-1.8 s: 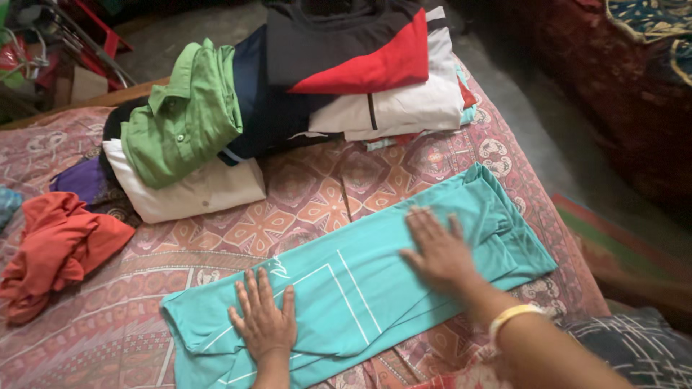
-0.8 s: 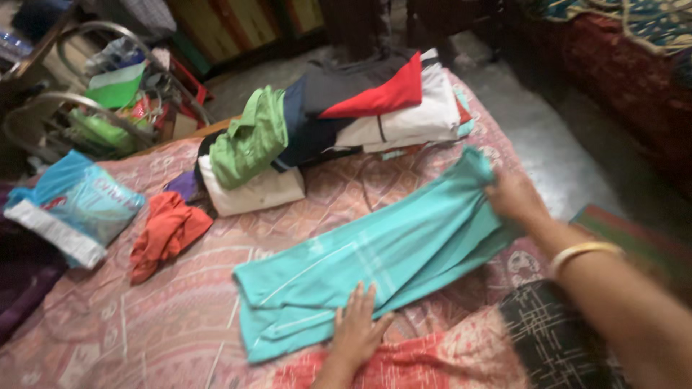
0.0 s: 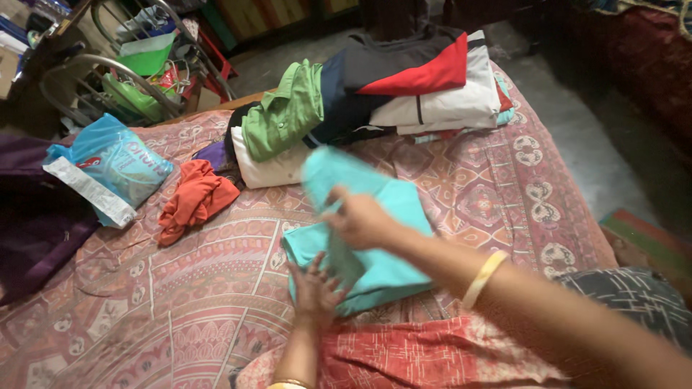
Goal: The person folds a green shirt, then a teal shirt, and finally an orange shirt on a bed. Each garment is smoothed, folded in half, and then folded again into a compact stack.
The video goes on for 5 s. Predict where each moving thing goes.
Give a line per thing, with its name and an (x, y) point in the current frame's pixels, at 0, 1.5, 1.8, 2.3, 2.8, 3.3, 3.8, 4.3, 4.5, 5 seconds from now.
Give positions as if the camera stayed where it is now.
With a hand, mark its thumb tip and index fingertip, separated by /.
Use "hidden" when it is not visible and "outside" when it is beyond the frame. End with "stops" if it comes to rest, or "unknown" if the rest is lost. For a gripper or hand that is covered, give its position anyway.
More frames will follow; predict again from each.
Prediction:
teal T-shirt: (373, 254) (371, 261) (377, 260) (381, 260) (384, 261) (379, 267) (383, 252) (373, 257) (363, 259) (329, 272)
left hand: (290, 262)/(327, 252) (322, 303)/(302, 267) (330, 289)/(316, 257) (380, 268)/(358, 246) (384, 249)/(364, 224) (352, 255)/(321, 239) (394, 284)/(370, 256) (360, 288)/(322, 272) (341, 265)/(336, 269) (311, 281)/(306, 274)
right hand: (326, 217)/(330, 202) (429, 240)/(411, 219) (436, 244)/(427, 223) (392, 254)/(394, 227) (397, 241)/(404, 216) (409, 231)/(418, 207) (400, 270)/(401, 239) (433, 255)/(451, 235) (407, 248)/(421, 226) (337, 281)/(341, 255)

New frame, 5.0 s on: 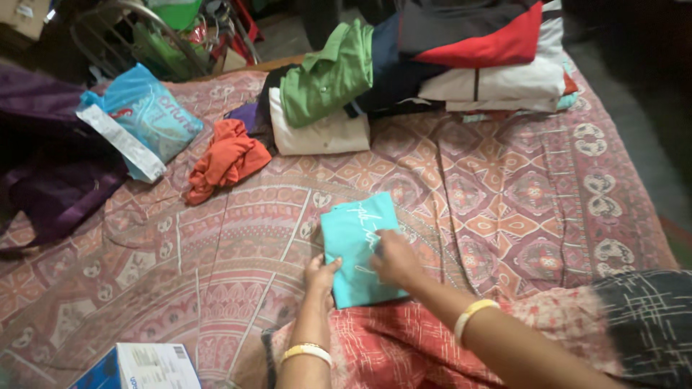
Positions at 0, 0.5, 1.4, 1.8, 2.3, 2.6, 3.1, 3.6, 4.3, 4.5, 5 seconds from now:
teal T-shirt: (362, 249) (361, 249) (416, 238) (415, 237) (412, 238) (414, 241) (414, 237) (417, 241) (427, 238) stops
left hand: (342, 256)/(336, 249) (341, 262)/(320, 253) (384, 262)/(373, 260) (388, 269)/(375, 263) (394, 253)/(377, 251) (397, 255)/(379, 254) (395, 260)/(369, 256) (388, 262)/(360, 254) (437, 257)/(418, 228) stops
right hand: (372, 257)/(378, 232) (370, 246)/(376, 238) (429, 275)/(409, 257) (436, 273)/(414, 254) (448, 250)/(469, 230) (449, 253)/(470, 230) (450, 253)/(463, 235) (458, 249)/(473, 233) (461, 223)/(477, 197) (427, 245)/(427, 218) (439, 252)/(436, 220)

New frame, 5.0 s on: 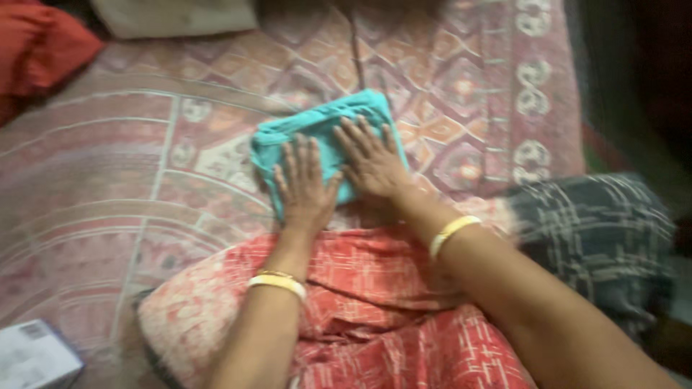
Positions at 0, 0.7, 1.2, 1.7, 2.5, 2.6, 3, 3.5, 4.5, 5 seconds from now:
teal T-shirt: (328, 151) (322, 150) (324, 157) (330, 148) (318, 160) (313, 146) outside outside stops
orange T-shirt: (38, 52) (38, 52) (38, 52) (38, 52) (38, 52) (38, 52) (38, 52) (38, 52) (38, 52) (26, 61)
left hand: (342, 175)/(311, 141) (316, 155)/(280, 126) (310, 154)/(282, 127) (323, 164)/(297, 135) (299, 168)/(276, 163) (290, 155)/(262, 149) outside (127, 134)/(82, 130) (126, 132)/(130, 138) (102, 115)/(78, 102)
right hand: (344, 170)/(339, 129) (338, 147)/(354, 105) (349, 139)/(361, 102) (335, 154)/(346, 114) (352, 154)/(368, 137) (351, 139)/(361, 117) outside (347, 116)/(359, 96) (345, 161)/(350, 123) (345, 160)/(346, 125)

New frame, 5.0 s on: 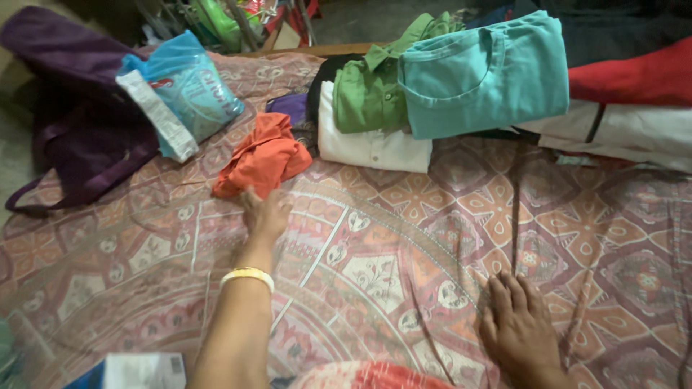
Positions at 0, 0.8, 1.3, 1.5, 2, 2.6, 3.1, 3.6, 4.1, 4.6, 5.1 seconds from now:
orange T-shirt: (263, 158) (498, 354) outside outside outside outside outside outside outside outside (534, 243)
left hand: (291, 204)/(281, 191) outside outside (511, 381)/(507, 367) (421, 298)/(407, 287) (374, 346)/(365, 338) (433, 340)/(414, 305) (434, 342)/(397, 324) outside outside/(370, 388) (312, 213)/(284, 188)
right hand: (488, 311)/(498, 277) (490, 334)/(486, 300) (530, 340)/(514, 317) (572, 356)/(539, 343) (582, 329)/(557, 317) outside (575, 362)/(554, 325) (569, 335)/(560, 315) (596, 299)/(585, 297) outside outside

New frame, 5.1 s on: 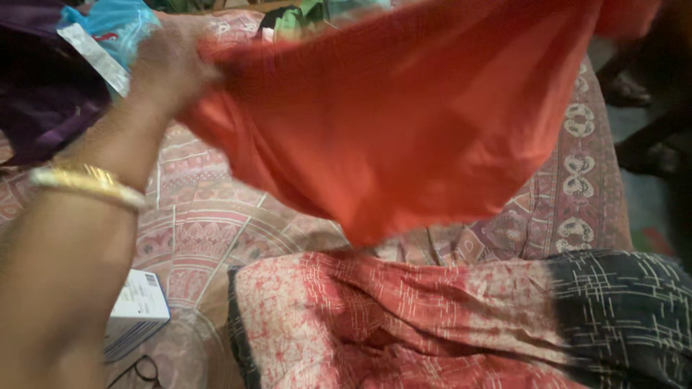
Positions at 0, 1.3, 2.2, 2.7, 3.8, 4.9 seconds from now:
orange T-shirt: (400, 113) (419, 190) (415, 187) (416, 180) (413, 176) (423, 184)
left hand: (247, 128)/(220, 107) (285, 236)/(271, 248) (287, 240)/(277, 240) (288, 211)/(282, 215) (281, 231)/(278, 234) (260, 270)/(264, 261)
right hand: (610, 154)/(597, 153) (557, 236)/(571, 244) (558, 236)/(562, 238) (525, 175)/(536, 177) (528, 201)/(547, 193) (547, 210)/(541, 202)

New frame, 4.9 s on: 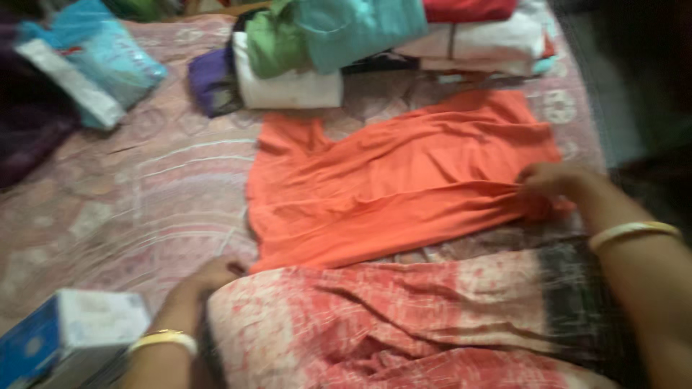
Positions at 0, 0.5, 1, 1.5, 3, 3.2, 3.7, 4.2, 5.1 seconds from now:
orange T-shirt: (398, 182) (385, 183) (381, 181) (386, 182) (382, 183) (382, 181) (384, 174) (397, 169) (398, 169)
left hand: (246, 281)/(250, 271) (320, 225)/(315, 197) (302, 228)/(299, 221) (304, 237)/(301, 225) (247, 228)/(248, 224) (257, 228)/(258, 228) (268, 255)/(266, 237) (250, 238)/(257, 229) (278, 225)/(267, 217)
right hand: (516, 196)/(512, 189) (515, 191)/(505, 184) (558, 169)/(550, 161) (572, 161)/(561, 153) (552, 140)/(564, 135) (536, 144)/(541, 150) (532, 163)/(550, 165) (534, 148)/(537, 145) (522, 161)/(538, 163)

